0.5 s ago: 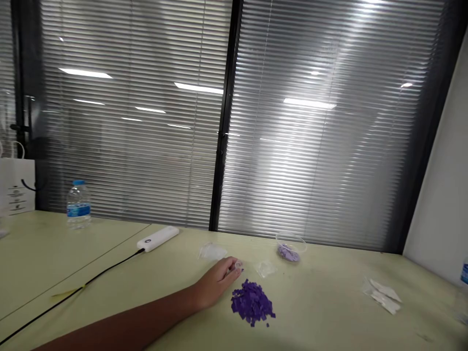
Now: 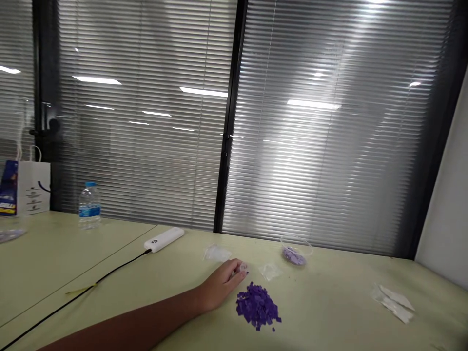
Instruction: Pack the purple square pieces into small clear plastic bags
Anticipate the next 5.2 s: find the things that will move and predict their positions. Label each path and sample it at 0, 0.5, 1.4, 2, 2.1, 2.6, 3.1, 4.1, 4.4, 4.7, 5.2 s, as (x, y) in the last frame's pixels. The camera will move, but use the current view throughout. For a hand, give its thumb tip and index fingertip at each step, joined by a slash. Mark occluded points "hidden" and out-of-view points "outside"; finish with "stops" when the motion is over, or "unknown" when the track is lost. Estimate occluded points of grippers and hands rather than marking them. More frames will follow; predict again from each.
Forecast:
small clear plastic bag: (243, 269) (243, 267) (246, 278) (247, 280) (248, 279) (247, 279) (238, 267) (244, 280) stops
left hand: (247, 270)/(245, 277) (246, 269)/(243, 278) (250, 284)/(251, 282) (249, 287)/(253, 277) (250, 288)/(253, 277) (249, 293)/(253, 273) (242, 271)/(244, 256) (247, 291)/(251, 270) stops

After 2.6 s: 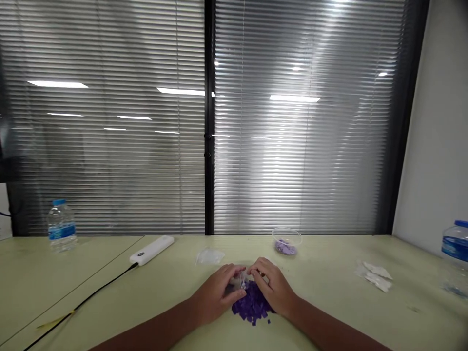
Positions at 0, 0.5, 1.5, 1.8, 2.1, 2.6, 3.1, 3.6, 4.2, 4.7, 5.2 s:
small clear plastic bag: (241, 279) (232, 268) (238, 280) (239, 281) (238, 281) (240, 281) (239, 282) (239, 281) (237, 272) stops
left hand: (244, 292)/(248, 271) (236, 272)/(237, 256) (243, 290)/(245, 269) (243, 290)/(245, 269) (243, 290)/(245, 269) (243, 292)/(245, 270) (243, 292)/(245, 270) (242, 290)/(245, 269) (242, 280)/(240, 274) stops
right hand: (254, 271)/(249, 279) (260, 284)/(250, 281) (251, 278)/(245, 280) (251, 281)/(246, 284) (252, 282)/(245, 285) (259, 287)/(249, 287) (260, 288)/(251, 286) (250, 282)/(246, 286) (254, 283)/(250, 284) (253, 291)/(249, 292) (252, 292)/(249, 295)

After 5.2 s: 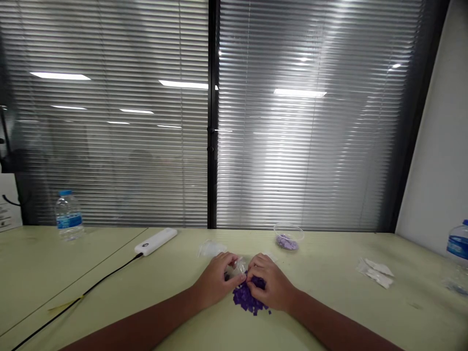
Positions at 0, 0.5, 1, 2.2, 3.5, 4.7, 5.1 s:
left hand: (242, 276)/(241, 267) (242, 280)/(241, 268) (245, 283)/(243, 269) (242, 277)/(243, 260) (241, 278)/(243, 260) (240, 264)/(241, 254) (240, 269)/(241, 253)
right hand: (252, 283)/(250, 286) (255, 265)/(255, 271) (252, 267)/(249, 272) (258, 273)/(255, 277) (259, 282)/(253, 281) (258, 267)/(252, 272) (256, 280)/(253, 281)

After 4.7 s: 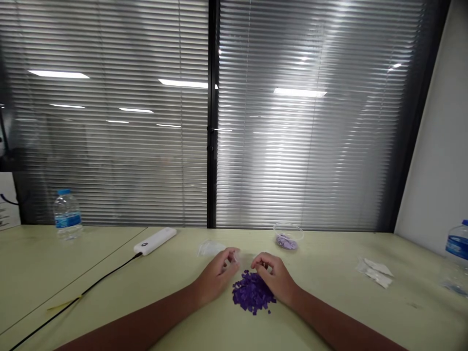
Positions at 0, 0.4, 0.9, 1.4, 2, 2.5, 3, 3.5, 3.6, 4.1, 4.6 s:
small clear plastic bag: (235, 259) (235, 263) (240, 269) (231, 256) (239, 264) (242, 268) (229, 255) (236, 264) (236, 264) (240, 274) (239, 270)
left hand: (239, 263)/(240, 254) (240, 269)/(241, 252) (245, 279)/(247, 261) (236, 258)/(237, 249) (243, 273)/(245, 259) (246, 278)/(247, 265) (234, 254)/(234, 247) (241, 269)/(241, 256) (242, 271)/(242, 258) (246, 286)/(249, 266) (245, 280)/(246, 263)
right hand: (257, 267)/(252, 271) (256, 279)/(252, 280) (256, 260)/(252, 264) (251, 277)/(246, 277) (253, 260)/(252, 265) (253, 258)/(247, 261) (249, 289)/(242, 287) (250, 268)/(251, 273) stops

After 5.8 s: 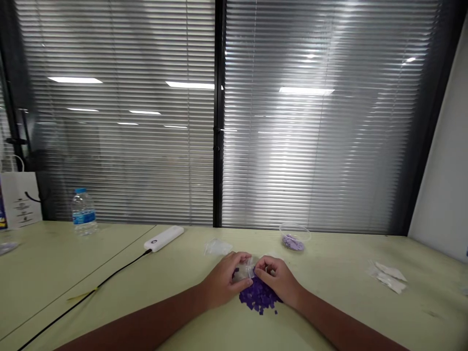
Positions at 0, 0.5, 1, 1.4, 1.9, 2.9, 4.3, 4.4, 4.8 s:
left hand: (250, 282)/(252, 258) (249, 282)/(252, 261) (251, 283)/(252, 261) (251, 284)/(253, 262) (251, 286)/(254, 262) (244, 274)/(246, 258) (249, 280)/(251, 261) stops
right hand: (255, 269)/(257, 275) (255, 266)/(256, 271) (255, 266)/(254, 270) (254, 266)/(260, 270) (257, 261)/(260, 276) (262, 286)/(258, 281) (262, 272)/(259, 276) (261, 271)/(258, 275) (256, 270)/(253, 275)

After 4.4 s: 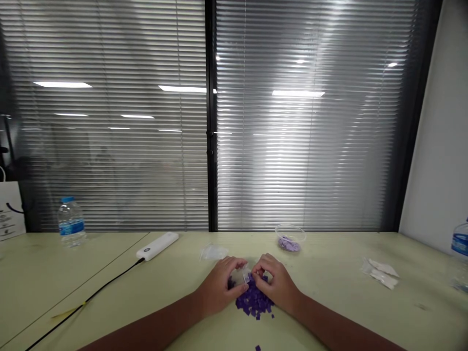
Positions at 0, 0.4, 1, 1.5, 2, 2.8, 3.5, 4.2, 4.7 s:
small clear plastic bag: (241, 276) (240, 276) (230, 258) (237, 269) (240, 275) (234, 265) (237, 268) (242, 277) (242, 275)
purple square piece: hidden hidden hidden hidden hidden hidden (245, 284) (252, 271) (251, 274)
left hand: (246, 285)/(248, 266) (246, 286)/(249, 267) (237, 261)/(237, 252) (241, 277)/(243, 259) (245, 285)/(247, 265) (241, 268)/(241, 257) (244, 275)/(244, 260) (246, 289)/(250, 268) (245, 286)/(248, 266)
right hand: (258, 275)/(255, 279) (253, 274)/(250, 280) (254, 292)/(246, 286) (251, 283)/(250, 287) (253, 268)/(250, 272) (248, 298)/(243, 294) (249, 287)/(246, 289) (252, 270)/(253, 274) (254, 273)/(256, 277)

